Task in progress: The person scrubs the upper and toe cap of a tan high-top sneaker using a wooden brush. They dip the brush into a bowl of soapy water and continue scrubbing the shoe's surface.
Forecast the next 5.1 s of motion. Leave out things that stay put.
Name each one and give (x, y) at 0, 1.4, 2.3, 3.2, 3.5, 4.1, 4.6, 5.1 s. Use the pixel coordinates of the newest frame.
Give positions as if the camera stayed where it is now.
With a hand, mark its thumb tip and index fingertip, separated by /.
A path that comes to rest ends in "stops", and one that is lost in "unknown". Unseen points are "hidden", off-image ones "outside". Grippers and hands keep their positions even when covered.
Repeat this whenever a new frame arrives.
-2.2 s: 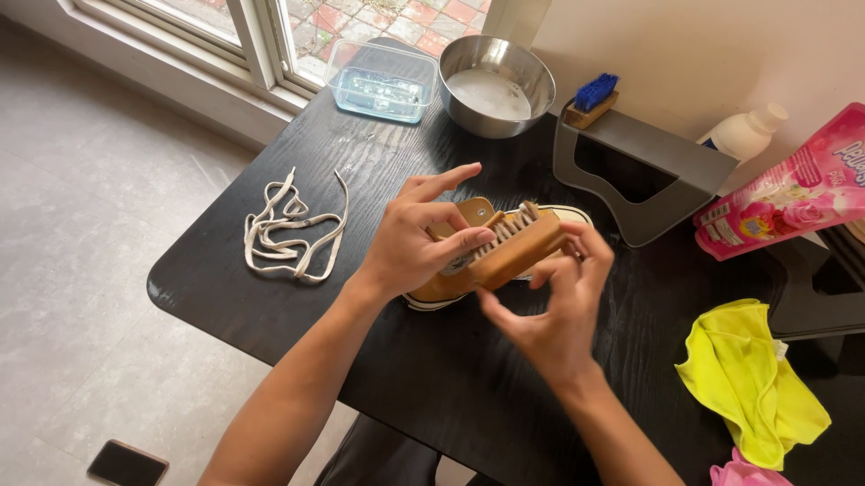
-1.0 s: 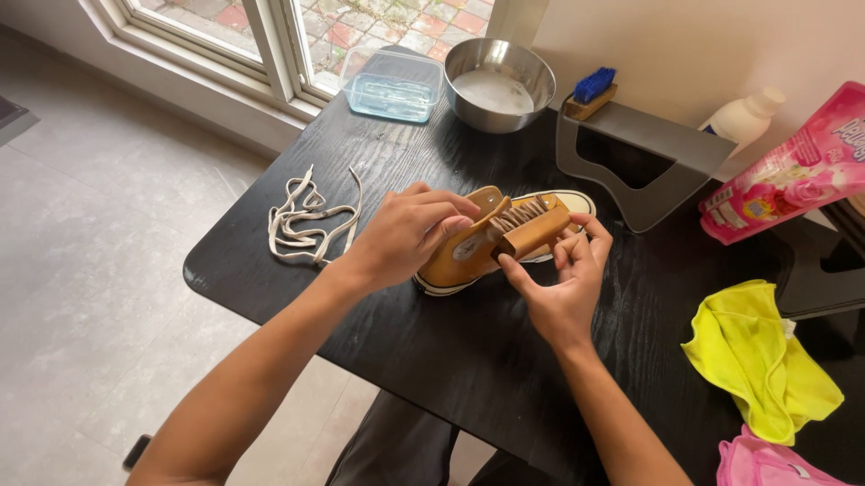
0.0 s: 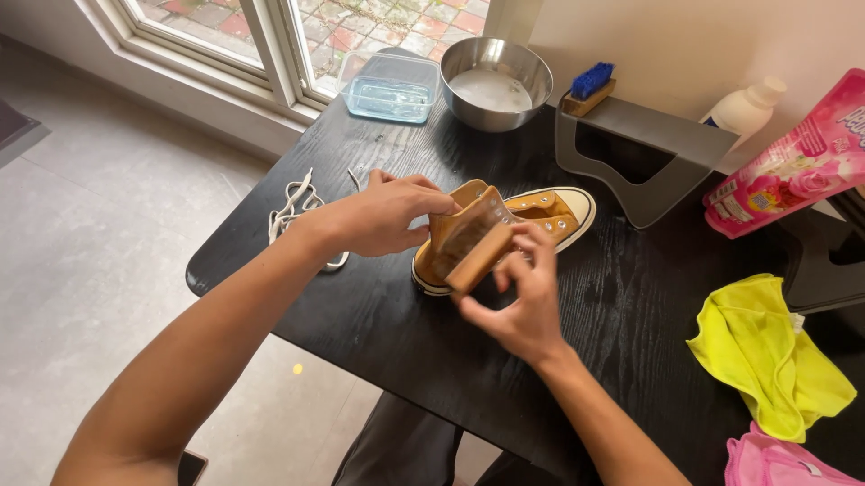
tan high-top sneaker: (496, 224) (493, 222) (496, 230) (493, 225) (495, 222) (476, 233) (487, 221) (482, 228)
wooden scrub brush: (477, 254) (497, 244) (483, 277) (495, 258) (476, 259) (510, 220) (482, 243) (526, 232)
left hand: (423, 229)/(441, 228) (434, 236)/(442, 228) (432, 237)/(447, 230) (435, 237)/(453, 232) (437, 238)/(450, 232) (440, 237)/(451, 234) (432, 230)/(449, 227) (431, 233)/(441, 233)
right hand: (456, 297)/(509, 289) (472, 287)/(525, 288) (468, 320)/(513, 298) (478, 302)/(524, 288) (460, 307)/(519, 288) (473, 272)/(531, 270) (458, 286)/(517, 281) (496, 266)/(549, 267)

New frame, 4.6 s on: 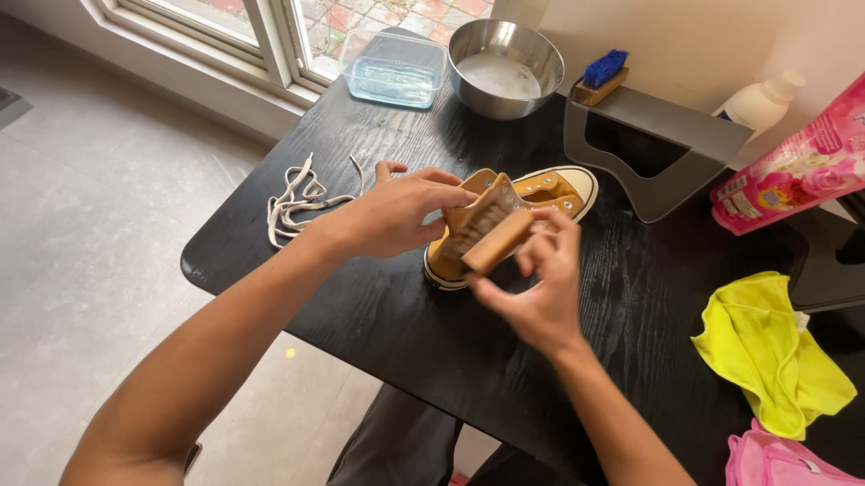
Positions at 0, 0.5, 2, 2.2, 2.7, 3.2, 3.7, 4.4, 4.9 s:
wooden scrub brush: (495, 236) (539, 225) (633, 256) (578, 266) (566, 267) (531, 289) (558, 264) (591, 199) (554, 270)
left hand: (443, 221)/(460, 219) (441, 224)/(451, 224) (513, 243)/(500, 245) (517, 238)/(511, 238) (515, 248)/(524, 250) (512, 242)/(525, 246) (503, 242)/(527, 254) (509, 243)/(496, 235) (516, 243)/(521, 241)
right hand: (469, 280)/(530, 276) (507, 259)/(562, 262) (641, 284)/(672, 279) (547, 311)/(608, 305) (536, 297)/(608, 266) (525, 324)/(549, 267) (537, 294)/(593, 244) (576, 247)/(632, 168) (534, 315)/(596, 240)

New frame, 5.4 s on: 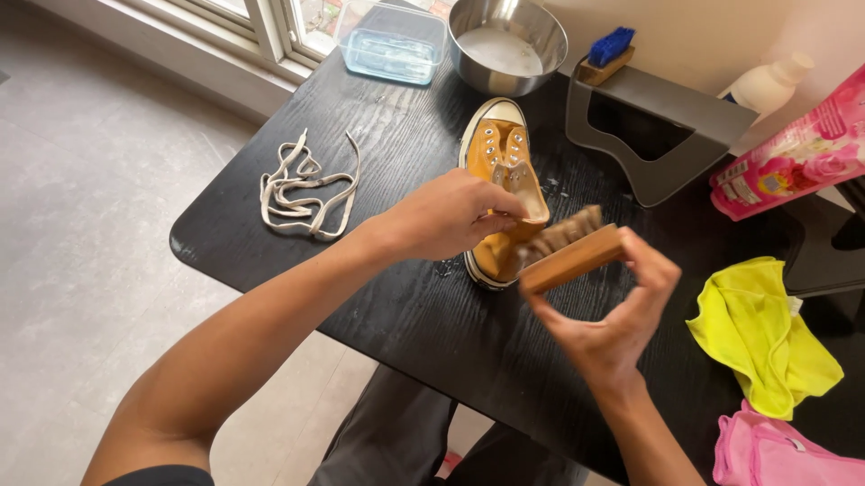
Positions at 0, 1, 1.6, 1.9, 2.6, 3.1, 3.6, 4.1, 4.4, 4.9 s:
wooden scrub brush: (568, 252) (529, 268) (572, 243) (578, 218) (576, 226) (603, 231) (611, 233) (611, 243) (569, 248) (568, 243)
left hand: (513, 223)/(521, 224) (516, 222)/(527, 224) (511, 216)/(528, 218) (513, 218)/(529, 222) (513, 216)/(528, 220) (515, 219)/(536, 213) stops
right hand: (525, 284)/(628, 240) (512, 306)/(559, 247) (539, 286)/(619, 214) (546, 257)/(621, 195) (535, 271)/(626, 203) (647, 235)/(612, 220) (692, 245)/(614, 220) (594, 264)/(643, 215) (563, 271)/(587, 237) (574, 259)/(582, 234)

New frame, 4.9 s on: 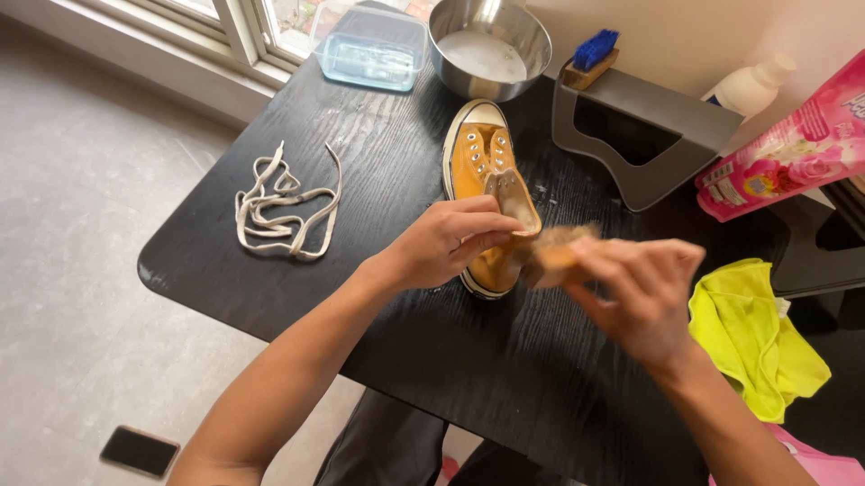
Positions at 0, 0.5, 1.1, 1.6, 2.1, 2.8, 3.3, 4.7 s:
wooden scrub brush: (561, 257) (527, 288) (524, 298) (516, 296) (547, 259) (522, 285) (545, 263) (551, 250)
right hand: (567, 273)/(575, 249) (547, 308)/(528, 278) (542, 320)/(523, 289) (532, 317)/(522, 292) (555, 283)/(564, 255) (541, 306)/(526, 279) (556, 281)/(552, 256) (557, 265)/(566, 236)

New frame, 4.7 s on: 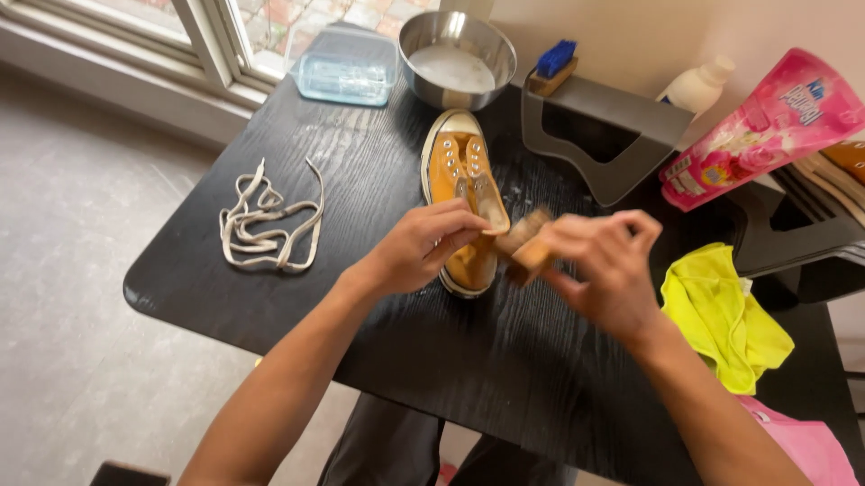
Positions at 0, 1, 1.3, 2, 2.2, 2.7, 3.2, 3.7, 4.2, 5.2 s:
tan high-top sneaker: (464, 200) (465, 200) (466, 201) (463, 208) (462, 209) (461, 211) (459, 213) (459, 224) (485, 248) (503, 275)
wooden scrub brush: (528, 247) (528, 203) (522, 195) (526, 239) (503, 261) (497, 275) (504, 249) (572, 279) (716, 333) (586, 298)
left hand: (478, 229)/(489, 232) (470, 247)/(464, 251) (472, 249)/(457, 256) (466, 252)/(450, 260) (462, 254)/(453, 259) (454, 259)/(441, 263) (445, 264)/(440, 262) (483, 283)/(480, 285) (579, 294)/(565, 282) (579, 251)/(574, 259)
right hand: (535, 261)/(541, 233) (533, 221)/(547, 187) (520, 218)/(534, 183) (527, 250)/(534, 220) (496, 279)/(514, 247) (501, 287)/(509, 261) (504, 251)/(503, 232) (573, 289)/(577, 260) (697, 354)/(751, 347) (585, 313)/(593, 299)

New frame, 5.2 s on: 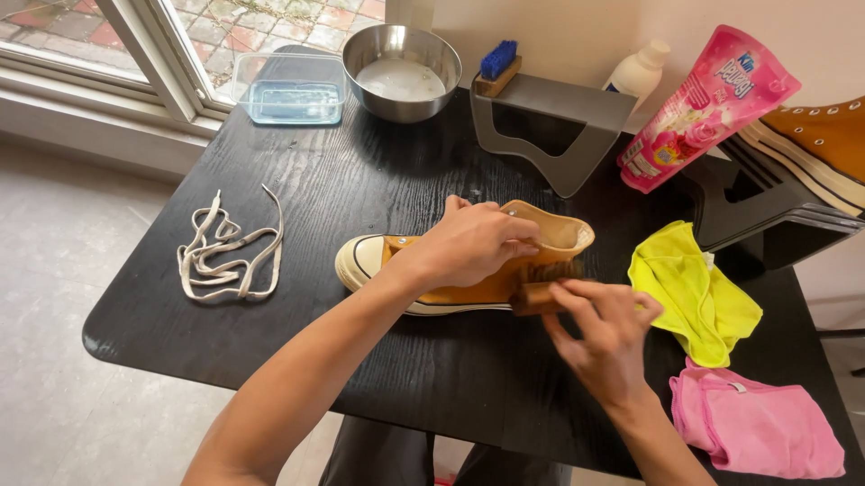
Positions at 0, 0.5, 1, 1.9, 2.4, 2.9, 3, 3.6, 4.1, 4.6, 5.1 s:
tan high-top sneaker: (466, 277) (478, 264) stops
wooden scrub brush: (546, 290) (563, 218) (328, 36) (314, 89) (308, 44) (306, 9) (306, 9) outside (301, 12) (296, 28) outside
left hand: (530, 245)/(528, 254) (434, 168)/(424, 196) (405, 171)/(390, 197) (412, 175)/(403, 198) (413, 176)/(405, 196) (412, 175)/(400, 198) (412, 176)/(401, 198) stops
right hand: (548, 305)/(552, 291) (589, 246)/(585, 198) (340, 52)/(331, 13) (326, 104)/(317, 87) (317, 51)/(309, 29) (315, 22)/outside (315, 22)/outside (312, 6)/outside outside (312, 47)/(302, 19) (309, 4)/outside

